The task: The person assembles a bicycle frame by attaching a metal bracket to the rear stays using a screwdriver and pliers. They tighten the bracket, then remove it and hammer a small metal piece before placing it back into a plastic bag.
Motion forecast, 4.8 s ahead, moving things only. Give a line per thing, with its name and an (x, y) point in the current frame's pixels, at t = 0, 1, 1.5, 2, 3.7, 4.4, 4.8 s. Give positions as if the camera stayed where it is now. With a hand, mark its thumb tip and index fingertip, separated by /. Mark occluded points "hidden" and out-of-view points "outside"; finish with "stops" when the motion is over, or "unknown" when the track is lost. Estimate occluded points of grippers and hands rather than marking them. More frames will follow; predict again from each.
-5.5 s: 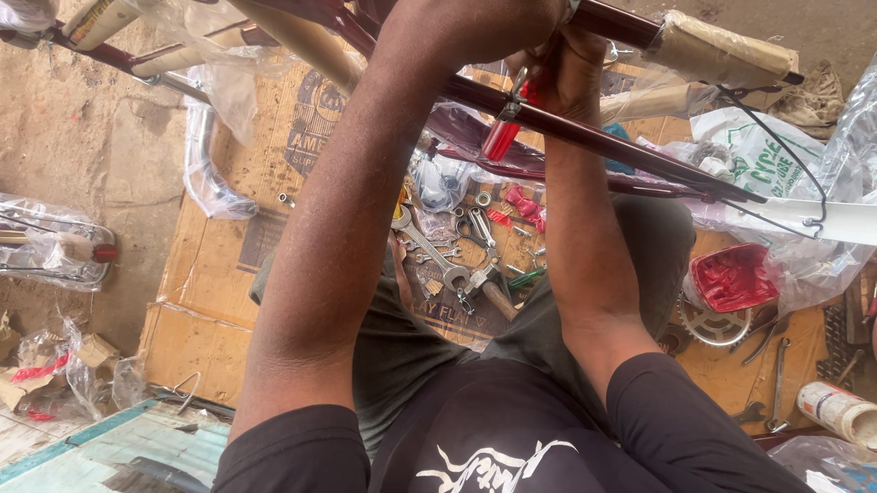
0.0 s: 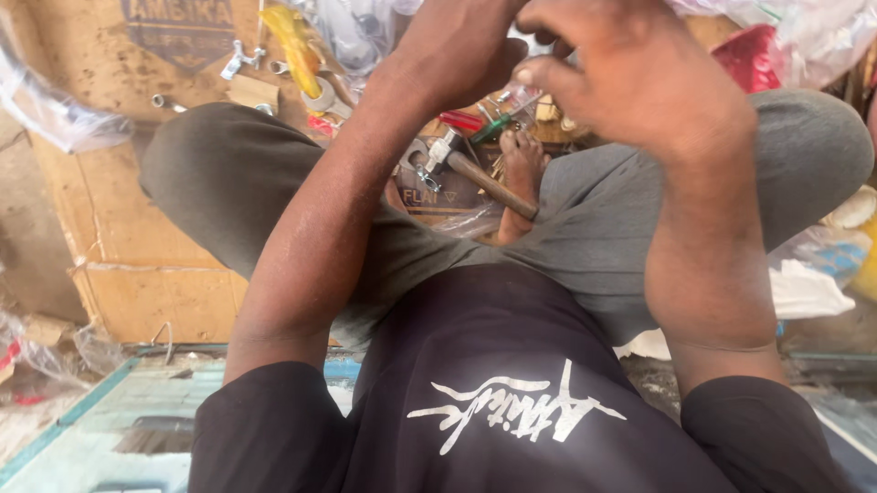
steel pliers: hidden (742, 45) hidden hidden (774, 85) (751, 107) outside
maroon bicycle frame: hidden hidden hidden hidden (415, 24) outside outside
left hand: (515, 48)/(527, 14) (424, 35)/(423, 10) unknown
right hand: (525, 74)/(529, 23) (489, 40)/(496, 3) (635, 61)/(639, 84) (510, 100)/(517, 114) (755, 95)/(776, 92) (717, 117)/(722, 123) (837, 168)/(852, 134)

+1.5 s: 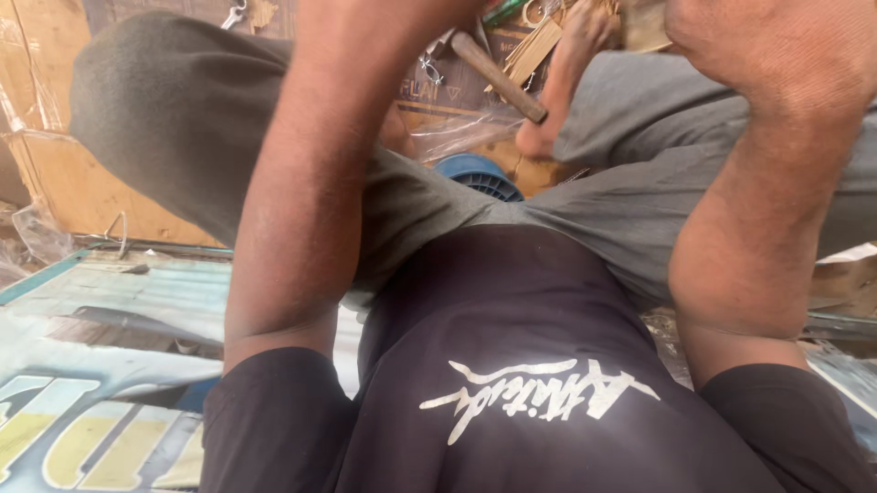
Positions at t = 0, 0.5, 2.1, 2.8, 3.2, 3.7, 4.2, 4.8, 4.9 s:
steel pliers: hidden hidden (851, 43) (815, 68) outside hidden hidden hidden hidden
right hand: outside/(725, 16) (559, 20)/(566, 40) (820, 54)/(845, 53) (769, 77)/(771, 86) outside outside unknown

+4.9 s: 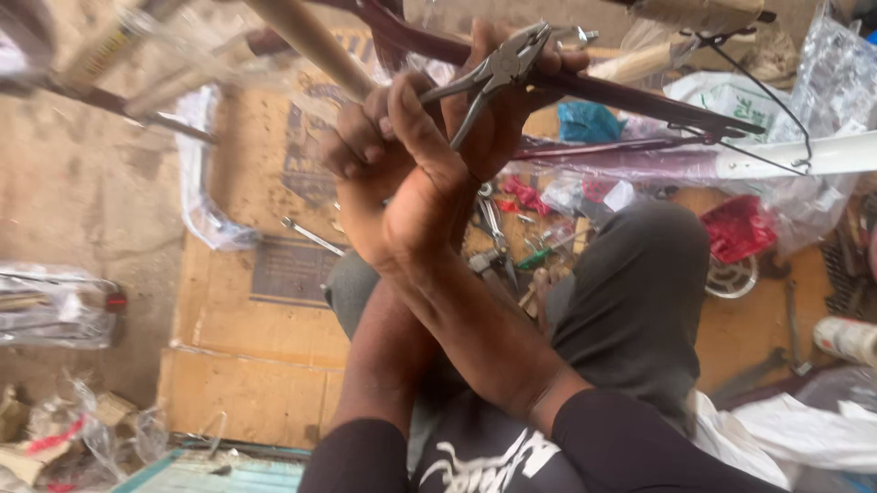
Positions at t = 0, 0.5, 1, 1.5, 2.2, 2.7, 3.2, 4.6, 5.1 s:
steel pliers: (491, 79) (526, 174) (609, 33) outside outside (670, 65) outside outside (776, 11)
maroon bicycle frame: (391, 34) (393, 22) (396, 20) outside (354, 14) (392, 17) (390, 16) (382, 18) (401, 19)
left hand: (449, 35)/(515, 40) (454, 68)/(510, 44) outside outside outside outside outside outside (495, 8)/(508, 11)
right hand: (412, 104)/(406, 125) (526, 242)/(484, 203) (632, 159)/(550, 91) (638, 108)/(563, 52) (676, 81)/(626, 90) (664, 151)/(625, 89) (735, 89)/outside (670, 21)/outside (739, 54)/(747, 39)

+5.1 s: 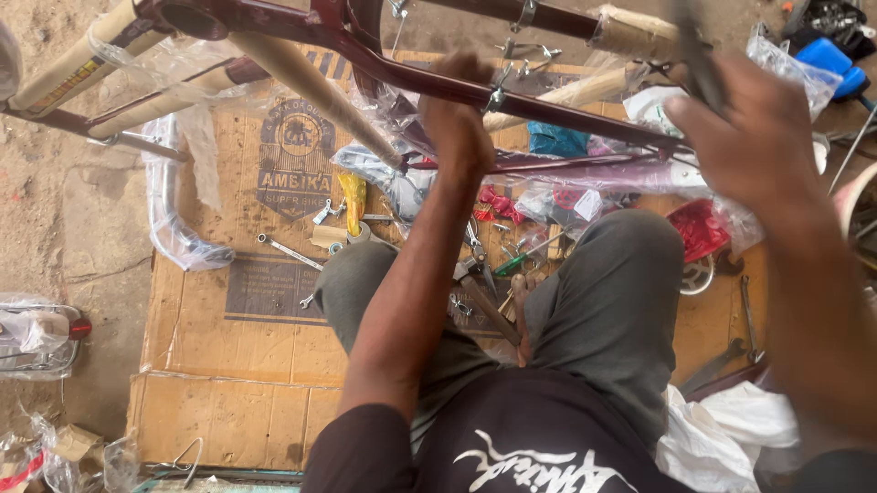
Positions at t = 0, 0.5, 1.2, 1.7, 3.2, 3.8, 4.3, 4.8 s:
steel pliers: (699, 66) (614, 158) (551, 113) (554, 105) (567, 101) (559, 279) (517, 253) (483, 232)
maroon bicycle frame: (377, 66) (386, 69) (381, 76) (381, 71) (375, 68) (419, 82) (389, 103) (396, 95)
small metal clamp bracket: (496, 96) (514, 92) (503, 102) (500, 97) (499, 109) (503, 103) (484, 117) (492, 106)
left hand: (463, 57)/(475, 59) (492, 93)/(491, 84) (528, 121)/(507, 89) (529, 110)/(508, 90) (448, 72)/(489, 72) (495, 112)/(502, 95) (456, 96)/(485, 82) (456, 92)/(497, 101)
right hand: (673, 101)/(678, 87) (620, 228)/(603, 177) (589, 172)/(583, 87) (625, 143)/(578, 74) (640, 160)/(617, 111) (547, 252)/(527, 257) (492, 188)/(500, 190) (486, 118)/(494, 116)

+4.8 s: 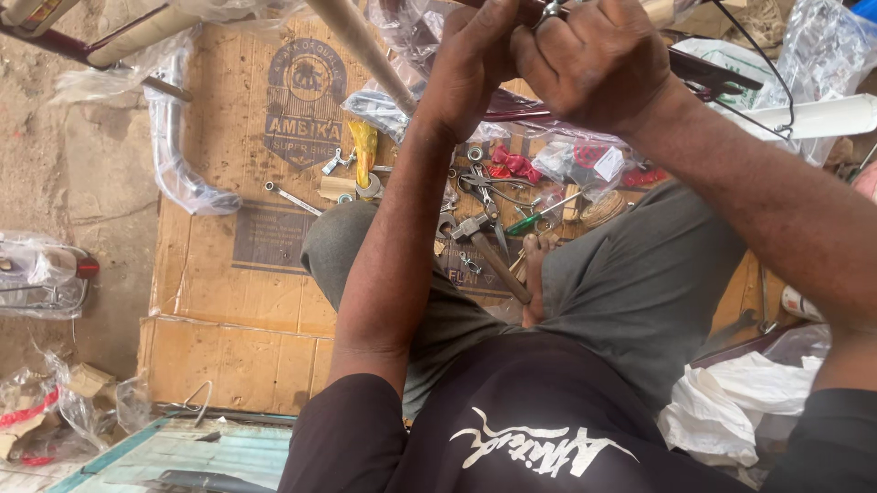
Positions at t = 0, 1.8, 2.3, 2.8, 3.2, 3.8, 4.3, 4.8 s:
maroon bicycle frame: (418, 27) (384, 58) (389, 43) stops
chrome carrier rack: (829, 58) (829, 58) (829, 58) outside outside outside hidden hidden
clear plastic bag: (825, 75) (825, 75) (825, 75) outside outside outside (854, 330) (836, 401)
left hand: (502, 0)/(544, 20) (502, 23)/(509, 46) (673, 37)/(665, 45) (663, 83)/(641, 78) (659, 77)/(636, 70) (683, 96)/(662, 85) (596, 199)/(574, 169) (532, 255)/(530, 222)

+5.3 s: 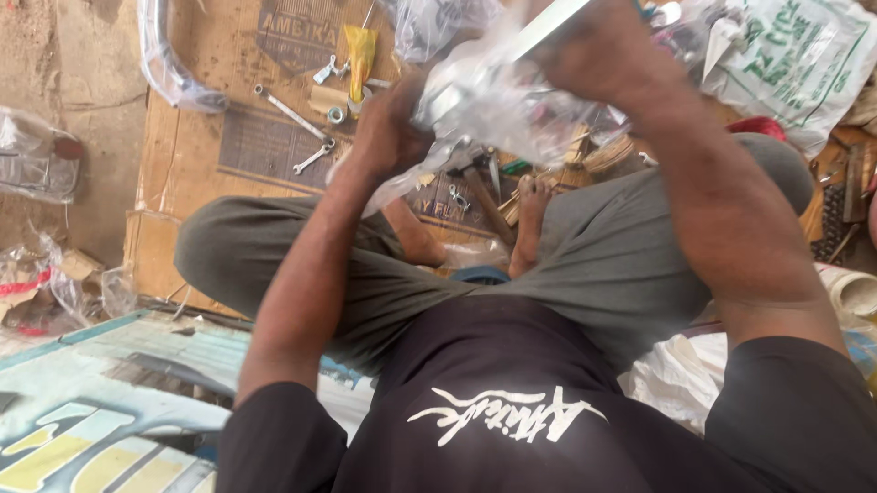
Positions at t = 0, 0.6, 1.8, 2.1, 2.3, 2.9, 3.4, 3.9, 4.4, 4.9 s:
chrome carrier rack: (480, 103) (461, 103) (457, 8) (442, 110) (431, 133) (411, 62) (369, 26) (326, 1) (346, 8) outside
clear plastic bag: (473, 116) (458, 129) (385, 89) (377, 156) stops
left hand: (431, 119)/(435, 81) (414, 126)/(413, 106) (375, 138)/(364, 136) (420, 170)/(415, 172) (480, 162)/(473, 153) (459, 54)/(486, 91) (458, 58)/(484, 110) (461, 44)/(486, 102) (463, 40)/(484, 97) (482, 48)/(487, 95)
right hand: (536, 47)/(540, 48) (502, 100)/(505, 86) (567, 88)/(560, 58) (498, 145)/(491, 129) (481, 148)/(477, 142) (514, 59)/(517, 60) (503, 74)/(503, 47) (497, 94)/(503, 73) (508, 69)/(509, 56) (518, 111)/(513, 72)

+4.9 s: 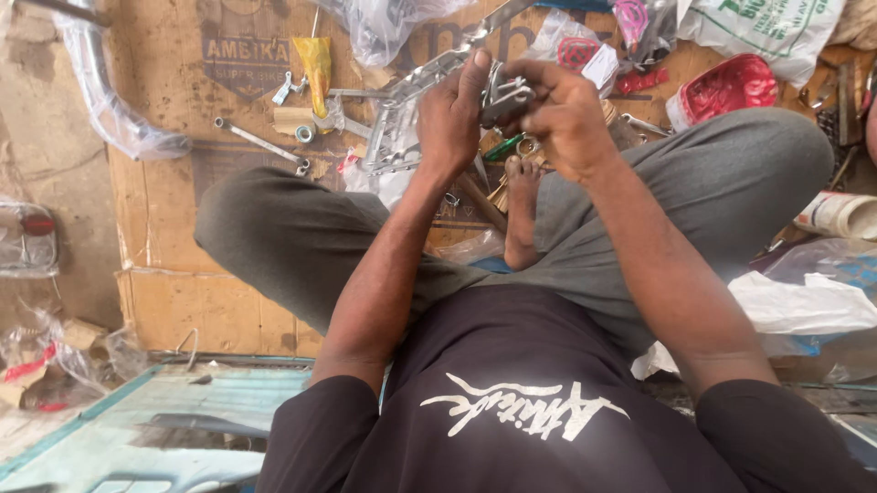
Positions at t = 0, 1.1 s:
right hand: (523, 120)/(511, 78) (510, 87)/(513, 77)

